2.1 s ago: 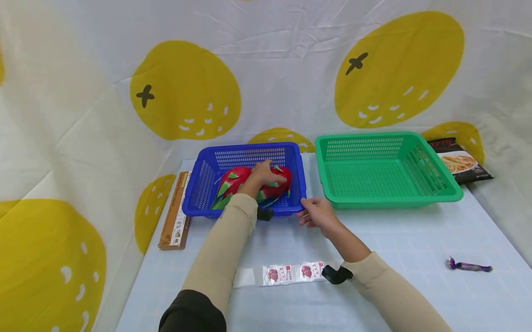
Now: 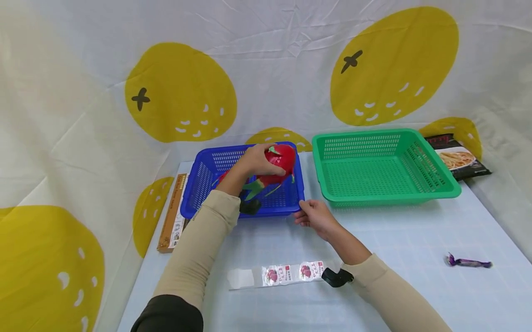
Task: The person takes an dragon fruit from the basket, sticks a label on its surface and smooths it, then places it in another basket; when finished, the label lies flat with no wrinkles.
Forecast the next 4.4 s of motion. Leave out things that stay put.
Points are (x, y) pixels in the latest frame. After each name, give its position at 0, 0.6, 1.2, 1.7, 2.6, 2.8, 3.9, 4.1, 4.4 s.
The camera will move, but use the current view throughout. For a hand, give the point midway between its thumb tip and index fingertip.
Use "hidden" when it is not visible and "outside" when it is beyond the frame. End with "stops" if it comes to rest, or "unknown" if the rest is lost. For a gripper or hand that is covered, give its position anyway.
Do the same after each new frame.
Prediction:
red dragon fruit with green scales: (274, 166) (288, 177) (307, 220) (316, 239) (315, 239) (314, 238) (305, 236) stops
clear label backing strip: (292, 273) (292, 273) (292, 273) (292, 273) (292, 273) (292, 273) (292, 273) (294, 283) (295, 287)
white and red fruit label: (278, 274) (278, 274) (278, 274) (278, 274) (278, 274) (278, 274) (278, 274) (283, 278) (277, 291)
left hand: (279, 158) (295, 172) (313, 218) (322, 238) (323, 239) (322, 237) (292, 285) (293, 288) (294, 296)
right hand: (298, 208) (317, 260) (330, 280) (329, 290) stops

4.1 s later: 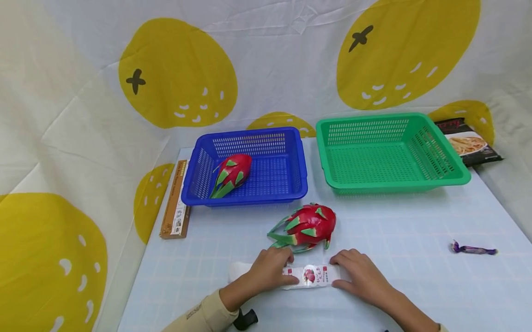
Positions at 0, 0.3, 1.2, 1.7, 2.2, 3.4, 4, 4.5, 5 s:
clear label backing strip: (298, 277) (299, 280) (300, 277) (300, 277) (299, 274) (312, 275) (299, 272) stops
white and red fruit label: (316, 275) (316, 276) (311, 269) (311, 263) (316, 265) (321, 249) (328, 245) (344, 229) (345, 214)
white and red fruit label: (287, 272) (280, 285) (288, 285) (288, 282) (275, 284) hidden (274, 279) stops
left hand: (295, 276) (296, 284) (307, 287) (305, 285) (293, 280) (326, 263) (325, 259) (328, 249) (324, 213)
right hand: (330, 278) (330, 279) (311, 290) (311, 286) (327, 280) (333, 266) (335, 255) (352, 237) (346, 232)

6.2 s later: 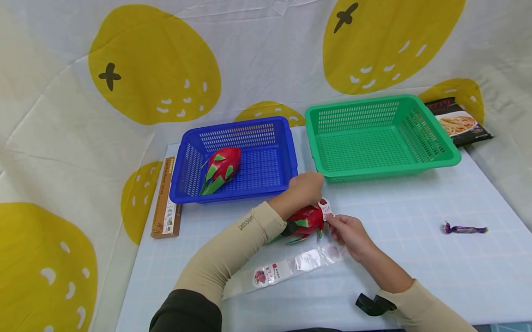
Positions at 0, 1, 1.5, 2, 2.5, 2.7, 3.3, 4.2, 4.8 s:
red dragon fruit with green scales: (305, 221) (305, 221) (312, 220) (297, 219) (295, 220) (308, 221) (374, 139) (337, 140) (333, 143)
left hand: (319, 195) (325, 215) (324, 205) (282, 204) (276, 211) (275, 211) (307, 202) (326, 167) (326, 167)
right hand: (327, 224) (331, 223) (333, 213) (303, 214) (304, 219) (318, 219) (386, 134) (348, 140) (343, 141)

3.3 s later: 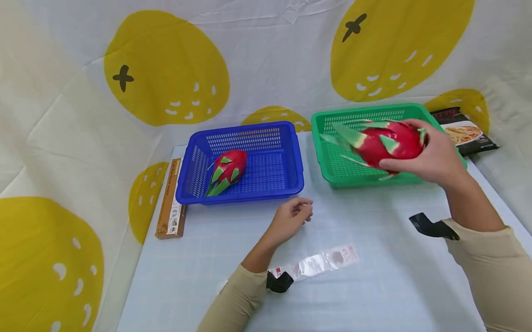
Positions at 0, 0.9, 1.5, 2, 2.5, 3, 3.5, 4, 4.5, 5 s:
red dragon fruit with green scales: (384, 145) (345, 146) (341, 149) (339, 152) (339, 153) (344, 156) stops
red dragon fruit with green scales: (228, 170) (228, 170) (228, 170) (228, 170) (228, 170) (228, 170) (228, 170) (231, 167) (231, 164) (236, 150)
left hand: (313, 206) (332, 172) (332, 172) (331, 172) (331, 173) (292, 169) (232, 147) (231, 159) (231, 156) (239, 140)
right hand: (393, 141) (353, 145) (349, 146) (349, 154) (348, 158) (323, 148) (300, 184) (300, 185) (300, 185) (301, 193)

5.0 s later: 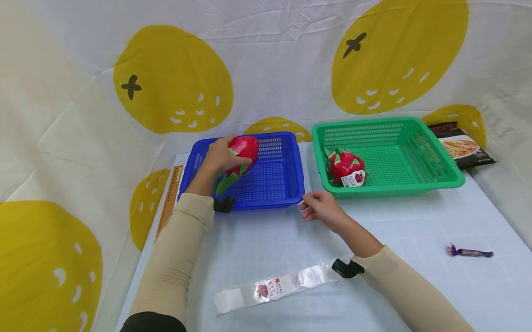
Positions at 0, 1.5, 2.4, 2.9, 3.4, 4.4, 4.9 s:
red dragon fruit with green scales: (239, 158) (301, 232) (297, 232) stops
white and red fruit label: (269, 289) (269, 289) (269, 289) (277, 289) (277, 286) (284, 281) (280, 277)
left hand: (242, 148) (309, 234) (301, 232) (267, 262) (269, 291) (266, 285) (286, 276)
right hand: (302, 202) (328, 287) (328, 286) (332, 285) (332, 284) (327, 280) (290, 287)

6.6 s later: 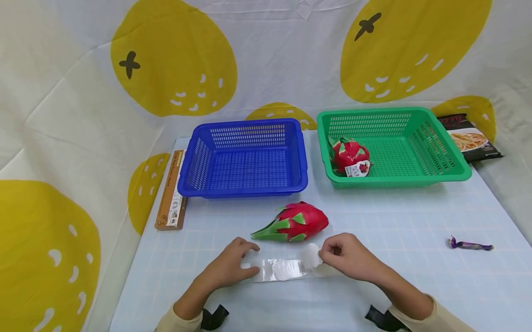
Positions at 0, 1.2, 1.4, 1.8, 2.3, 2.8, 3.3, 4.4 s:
white and red fruit label: (311, 255) (323, 220) (324, 222) (320, 221) (317, 221) stops
left hand: (259, 262) (320, 237) (321, 238) (318, 238) (315, 236) (314, 238) (309, 241) (306, 239)
right hand: (323, 262) (331, 212) (330, 212) (321, 212) (318, 208) (311, 211) (311, 209) (316, 218)

